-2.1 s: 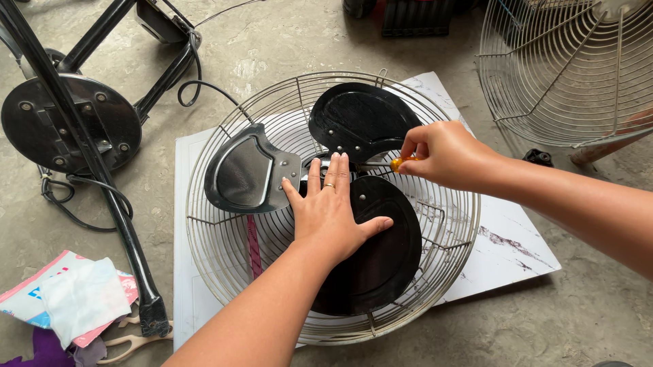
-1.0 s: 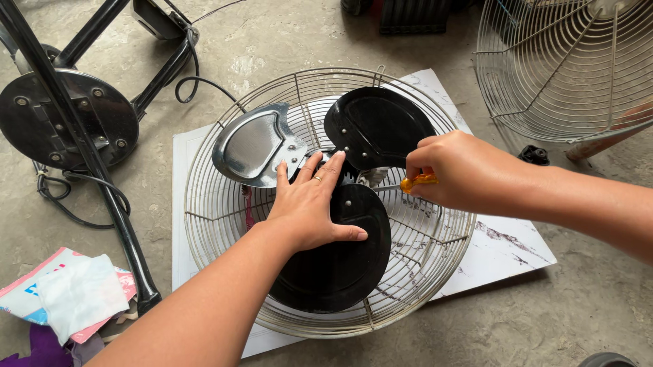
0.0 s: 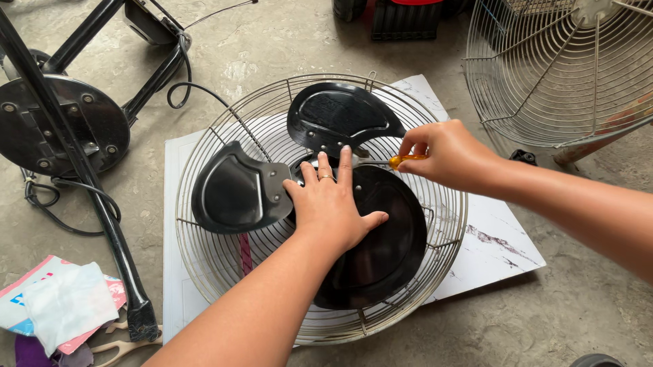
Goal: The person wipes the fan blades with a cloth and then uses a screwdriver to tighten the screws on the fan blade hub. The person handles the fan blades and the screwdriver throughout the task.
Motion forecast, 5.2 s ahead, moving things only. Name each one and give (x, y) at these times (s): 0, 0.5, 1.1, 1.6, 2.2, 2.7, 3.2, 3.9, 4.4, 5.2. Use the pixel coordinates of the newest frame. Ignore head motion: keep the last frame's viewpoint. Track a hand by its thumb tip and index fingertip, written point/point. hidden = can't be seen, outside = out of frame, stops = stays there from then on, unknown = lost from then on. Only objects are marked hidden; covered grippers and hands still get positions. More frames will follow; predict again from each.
orange-handled screwdriver: (396, 161) (416, 137) (398, 146) (361, 124) (341, 115) (311, 118) (288, 108) (297, 96) (326, 88) (323, 87)
small dirty cloth wad: (358, 160) (357, 160) (345, 160) (332, 152) (319, 148) (298, 147) (288, 151) (304, 140) (318, 140) (319, 138)
left hand: (384, 221)/(342, 146) (371, 208)/(339, 141) (348, 192)/(315, 124) (349, 180)/(306, 117) (339, 188)/(288, 128) (322, 178)/(272, 129) (310, 185)/(263, 134) (308, 181)/(273, 116) (299, 174)/(292, 113) (311, 170)/(292, 107)
right hand: (399, 168)/(402, 160) (419, 142)/(426, 134) (403, 149)/(404, 141) (369, 128)/(367, 121) (350, 114)/(345, 107) (317, 119)/(308, 109) (277, 96)/(279, 79) (283, 79)/(292, 59) (312, 69)/(321, 50) (312, 68)/(320, 48)

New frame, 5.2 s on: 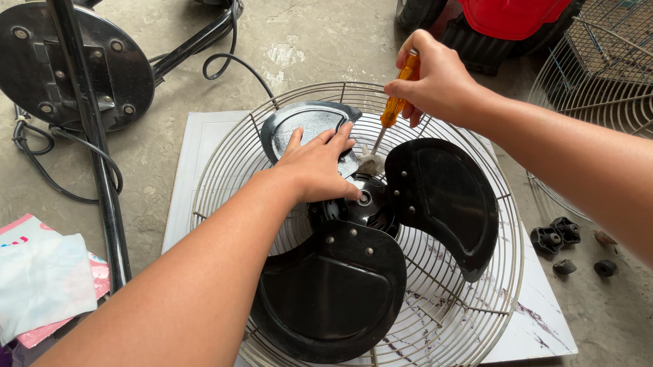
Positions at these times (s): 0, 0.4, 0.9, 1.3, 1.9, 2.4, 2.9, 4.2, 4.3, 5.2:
orange-handled screwdriver: (393, 109) (397, 111) (399, 111) (407, 103) (406, 112) (410, 123) (407, 122) (389, 117) (384, 121) (355, 128)
small dirty cloth wad: (370, 164) (371, 166) (372, 168) (373, 167) (372, 162) (373, 173) (374, 167) (370, 163) (368, 162) (342, 163)
left hand: (355, 200)/(348, 120) (365, 203)/(348, 116) (369, 199)/(351, 112) (369, 199)/(350, 115) (369, 201)/(351, 117) (369, 200)/(353, 124) (369, 202)/(353, 119) (367, 200)/(342, 113) (368, 200)/(342, 113) (348, 206)/(315, 126)
right hand: (388, 84)/(405, 64) (396, 81)/(412, 66) (399, 81)/(416, 67) (411, 67)/(426, 54) (408, 84)/(424, 70) (414, 96)/(431, 83) (410, 95)/(427, 82) (387, 90)/(406, 72) (382, 97)/(401, 81) (346, 111)/(360, 87)

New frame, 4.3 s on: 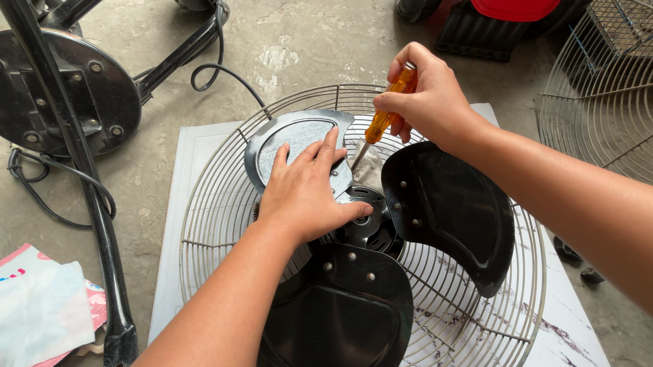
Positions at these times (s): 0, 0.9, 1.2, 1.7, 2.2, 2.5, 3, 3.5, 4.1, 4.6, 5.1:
orange-handled screwdriver: (380, 124) (346, 136) (328, 107) (329, 121) (323, 129) (324, 133) (325, 131) (326, 132) (337, 126) (340, 132) (347, 118)
small dirty cloth wad: (365, 170) (334, 175) (327, 180) (335, 182) (330, 182) (331, 180) (336, 179) (335, 178) (336, 176) stops
left hand: (367, 213)/(332, 119) (345, 220)/(304, 135) (343, 222)/(300, 136) (346, 221)/(299, 137) (345, 222)/(299, 137) (345, 218)/(300, 134) (345, 219)/(302, 138) (344, 218)/(300, 137) (346, 215)/(298, 139) (347, 215)/(300, 141) (346, 215)/(303, 141)
right hand: (376, 97)/(396, 79) (334, 119)/(348, 91) (310, 91)/(316, 53) (311, 95)/(323, 66) (309, 113)/(314, 79) (305, 115)/(307, 82) (308, 110)/(319, 78) (315, 111)/(330, 86) (329, 104)/(344, 77) (330, 107)/(347, 82) (336, 93)/(349, 66)

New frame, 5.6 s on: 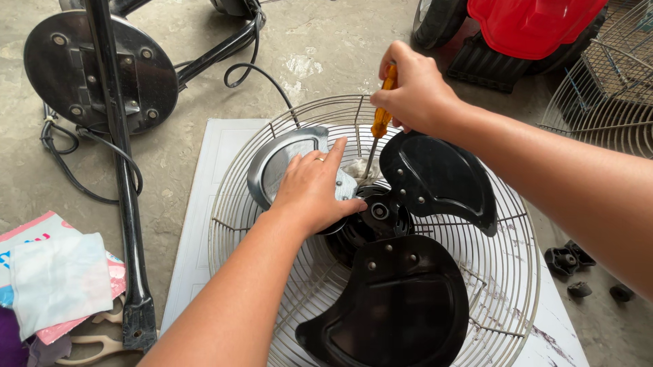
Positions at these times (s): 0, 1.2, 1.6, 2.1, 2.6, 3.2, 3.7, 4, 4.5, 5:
orange-handled screwdriver: (381, 122) (407, 126) (407, 126) (386, 113) (418, 117) (487, 105) (483, 111) (464, 125) (430, 122) (410, 129)
small dirty cloth wad: (360, 170) (388, 180) (386, 181) (368, 174) (385, 145) (402, 117) (397, 141) (386, 167) (380, 176) (370, 176)
left hand: (361, 210)/(339, 137) (373, 195)/(375, 122) (372, 196)/(374, 122) (364, 179)/(342, 161) (383, 174)/(376, 173) (385, 112)/(378, 109) (384, 125)/(387, 125) (376, 166)/(376, 161) (368, 163)/(373, 164) (356, 177)/(356, 143)
right hand: (372, 97)/(387, 74) (405, 98)/(423, 82) (406, 97)/(423, 79) (382, 88)/(399, 67) (418, 90)/(433, 68) (532, 86)/(526, 90) (519, 84)/(542, 82) (483, 98)/(505, 88) (438, 93)/(459, 79) (415, 99)/(435, 86)

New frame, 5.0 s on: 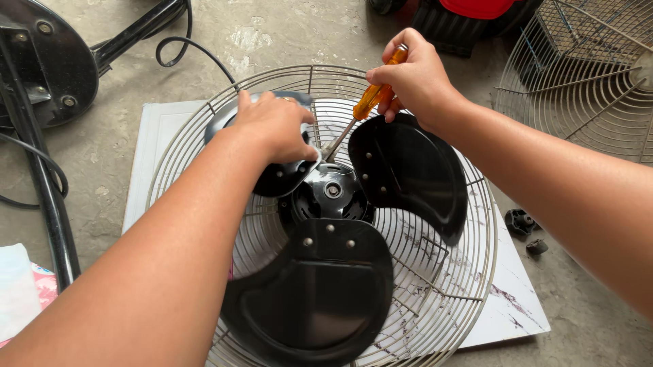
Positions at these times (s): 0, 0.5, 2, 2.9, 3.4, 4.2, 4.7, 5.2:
orange-handled screwdriver: (366, 104) (310, 100) (243, 146) (235, 151) (240, 139) (228, 134) stops
small dirty cloth wad: (329, 158) hidden (286, 175) (284, 183) (282, 185) (282, 168) (282, 172) (280, 175)
left hand: (314, 160)/(312, 123) (287, 173)/(282, 150) (270, 192)/(270, 170) (274, 177)/(274, 181) (280, 173)/(278, 172) (267, 154)/(269, 152) (262, 159)/(264, 159) (264, 162)/(267, 164)
right hand: (368, 70)/(388, 55) (299, 77)/(309, 49) (231, 139)/(211, 117) (232, 147)/(202, 124) (234, 146)/(218, 90) (333, 210)/(328, 156) (323, 216)/(336, 156) (320, 219)/(335, 156)

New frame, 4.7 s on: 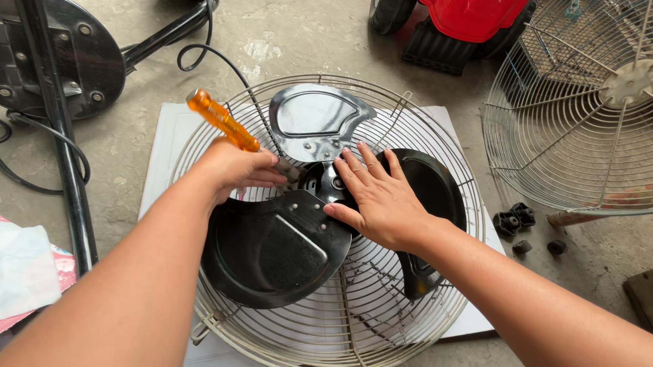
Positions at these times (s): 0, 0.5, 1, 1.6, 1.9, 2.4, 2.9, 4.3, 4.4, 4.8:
left hand: (272, 158)/(272, 159) (274, 161)/(275, 164) (283, 143)/(286, 145) (274, 164)/(274, 163) (274, 166)/(275, 165) (269, 155)/(268, 159) (273, 162)/(271, 161) (271, 151)/(270, 148) stops

